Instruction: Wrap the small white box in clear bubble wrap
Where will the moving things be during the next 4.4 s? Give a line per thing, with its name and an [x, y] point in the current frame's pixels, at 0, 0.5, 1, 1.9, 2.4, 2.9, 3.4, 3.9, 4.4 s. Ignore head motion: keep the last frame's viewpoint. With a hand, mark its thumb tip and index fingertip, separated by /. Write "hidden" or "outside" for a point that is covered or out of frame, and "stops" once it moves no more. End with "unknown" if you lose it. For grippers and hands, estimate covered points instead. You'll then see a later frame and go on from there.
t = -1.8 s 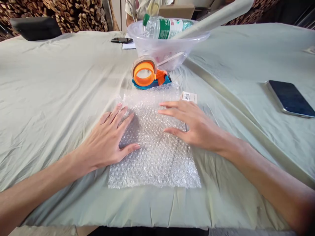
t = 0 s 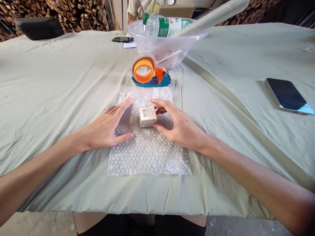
clear bubble wrap sheet: [149, 133] [148, 134] [148, 134] [147, 136] [138, 137] [142, 135] [142, 132] [148, 127] [147, 125]
left hand: [134, 135]/[133, 97] [133, 129]/[130, 96] [125, 119]/[125, 97] [127, 116]/[125, 105] [131, 116]/[131, 107] [136, 116]/[143, 107] [143, 117]/[146, 108] [147, 111]/[144, 95] [150, 113]/[141, 87]
right hand: [153, 124]/[147, 102] [152, 124]/[150, 98] [169, 106]/[171, 95] [160, 109]/[166, 103] [156, 121]/[146, 121] [161, 120]/[147, 122] [157, 119]/[144, 125] [156, 117]/[148, 118] [150, 114]/[149, 99]

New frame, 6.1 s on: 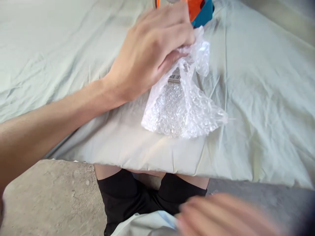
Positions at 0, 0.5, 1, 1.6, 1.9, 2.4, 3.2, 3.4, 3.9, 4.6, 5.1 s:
clear bubble wrap sheet: [181, 88] [176, 87] [178, 89] [185, 74] [197, 55] [200, 39] [190, 48] [188, 46] [187, 43] [188, 42] [194, 42]
small white box: [175, 73] [185, 67] [180, 72] hidden hidden hidden [181, 66] [183, 60] [177, 56] [181, 52] [183, 58]
left hand: [194, 37]/[180, 51] [185, 75]/[220, 26] [151, 71]/[204, 45] [180, 63]/[195, 53] [191, 77]/[201, 22] [216, 40]/outside [190, 38]/[193, 40] [181, 73]/[190, 34] [169, 63]/[191, 30] [166, 42]/[197, 25] [193, 23]/[186, 36]

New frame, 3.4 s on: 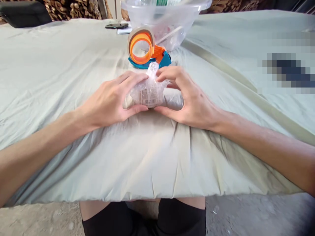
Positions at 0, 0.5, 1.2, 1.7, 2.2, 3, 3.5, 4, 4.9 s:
strip of clear tape: [274, 185] [274, 185] [274, 185] [274, 185] [274, 185] [274, 185] [274, 185] [218, 134] [150, 72]
left hand: [149, 106]/[151, 81] [142, 97]/[153, 77] [136, 84]/[155, 75] [150, 77]/[150, 80] [149, 91]/[157, 68] [150, 98]/[159, 75] [148, 97]/[160, 74] [148, 85]/[156, 76] [147, 85]/[156, 84]
right hand: [155, 109]/[154, 88] [158, 99]/[153, 79] [162, 84]/[149, 84] [161, 77]/[171, 71] [160, 88]/[153, 84] [246, 192]/[252, 153] [277, 208]/[299, 200] unknown

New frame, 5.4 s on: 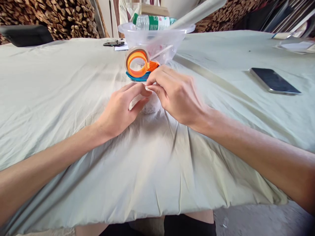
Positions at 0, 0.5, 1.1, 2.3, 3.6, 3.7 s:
left hand: [143, 99]/[149, 98] [146, 98]/[147, 84] [143, 99]/[150, 88] [144, 104]/[144, 86] [146, 108]/[144, 86] [147, 108]/[146, 86]
right hand: [151, 85]/[147, 90] [150, 90]/[144, 99] [152, 95]/[141, 95] [146, 113]/[137, 79] [144, 106]/[138, 80] [145, 104]/[140, 89]

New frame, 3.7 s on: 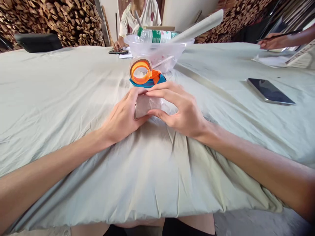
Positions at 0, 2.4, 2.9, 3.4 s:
left hand: [148, 113]/[148, 94] [154, 118]/[149, 93] [148, 115]/[146, 93] [152, 117]/[145, 93]
right hand: [146, 110]/[143, 96] [289, 226]/[314, 215] unknown

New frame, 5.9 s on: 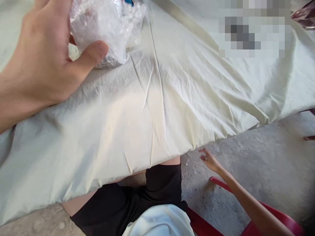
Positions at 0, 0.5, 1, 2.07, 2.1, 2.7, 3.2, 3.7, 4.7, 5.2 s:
clear bubble wrap sheet: [106, 29] hidden [106, 59] [94, 42] [93, 41] [116, 58] [114, 57] [127, 89] stops
small white box: hidden hidden [103, 50] [108, 29] [107, 28] [110, 40] stops
orange and blue tape dispenser: [128, 2] [128, 2] [128, 2] [128, 2] [128, 2] outside outside [109, 70] [93, 91] [85, 84]
left hand: [107, 40]/[91, 7] outside [94, 45]/[94, 82] [83, 52]/[73, 52] [86, 53]/[72, 52] [95, 66]/[99, 47] [94, 64]/[96, 48] outside unknown

